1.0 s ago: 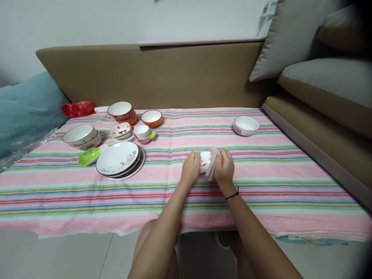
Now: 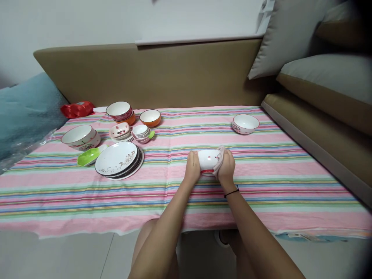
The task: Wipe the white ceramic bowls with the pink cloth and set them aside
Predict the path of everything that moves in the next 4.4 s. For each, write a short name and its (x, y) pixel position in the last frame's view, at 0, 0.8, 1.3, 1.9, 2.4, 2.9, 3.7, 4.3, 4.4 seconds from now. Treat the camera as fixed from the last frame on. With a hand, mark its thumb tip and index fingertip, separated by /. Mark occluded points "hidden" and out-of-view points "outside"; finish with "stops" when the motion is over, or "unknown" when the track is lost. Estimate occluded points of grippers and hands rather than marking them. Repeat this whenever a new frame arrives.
white ceramic bowl with red pattern: (208, 161) (204, 161) (204, 161) (204, 160) (207, 159) (205, 160) (195, 159) (201, 163) (200, 164)
pink cloth: (219, 161) (211, 162) (214, 161) (214, 162) (213, 165) (216, 170) (228, 168) (227, 151) (227, 149)
left hand: (196, 152)/(198, 159) (202, 157)/(198, 149) (191, 148)/(205, 149) (191, 151)/(203, 150) unknown
right hand: (226, 151)/(218, 152) (215, 155)/(211, 151) (219, 154)/(213, 151) (219, 155)/(215, 150) (221, 153)/(220, 162) (224, 152)/(223, 166) (235, 152)/(224, 144) unknown

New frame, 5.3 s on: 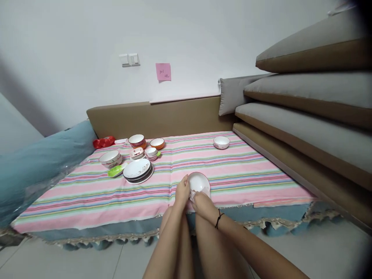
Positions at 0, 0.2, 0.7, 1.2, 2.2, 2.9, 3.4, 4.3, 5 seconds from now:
pink cloth: (194, 195) (203, 194) (205, 195) (206, 196) hidden (202, 196) (200, 198) (200, 193) (206, 191)
left hand: (189, 180)/(191, 175) (189, 182)/(189, 177) (190, 184)/(192, 180) (193, 182)/(196, 186) (197, 184)/(192, 177) (189, 183)/(191, 179) (189, 183)/(190, 180) (192, 184)/(187, 177) (183, 190)/(174, 182)
right hand: (195, 199)/(193, 198) (202, 199)/(199, 200) (206, 202)/(201, 197) (204, 207)/(199, 198) unknown

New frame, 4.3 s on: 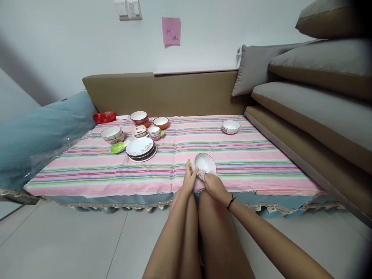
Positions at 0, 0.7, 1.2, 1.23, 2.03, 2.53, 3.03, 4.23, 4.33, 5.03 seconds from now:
pink cloth: (202, 175) (209, 174) stops
left hand: (195, 166)/(190, 159) (185, 171)/(177, 163) (189, 176)/(182, 163) (189, 177)/(183, 163) (193, 177)/(188, 166) (191, 190)/(186, 178) (204, 205)/(181, 189) (193, 169)/(186, 167) (190, 168)/(183, 167) (191, 170)/(183, 165)

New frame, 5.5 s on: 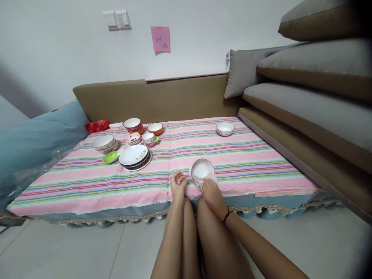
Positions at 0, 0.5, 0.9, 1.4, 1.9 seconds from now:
pink cloth: (206, 180) (205, 180) (206, 180) (200, 185) (199, 186)
left hand: (188, 178)/(180, 173) (187, 178)/(179, 173) (188, 178)/(180, 173) (193, 174)/(192, 168) (191, 174)/(190, 167)

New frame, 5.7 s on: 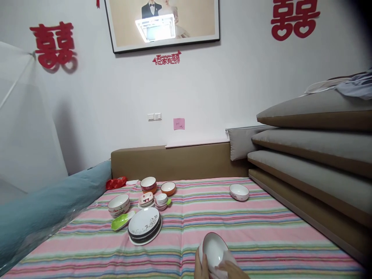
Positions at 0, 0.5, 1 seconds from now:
white ceramic bowl with red pattern: (214, 251) (216, 255) (213, 239)
pink cloth: hidden (219, 275) (213, 252)
left hand: (216, 260)/(205, 244) (206, 250)/(201, 245) (205, 229)/(203, 228)

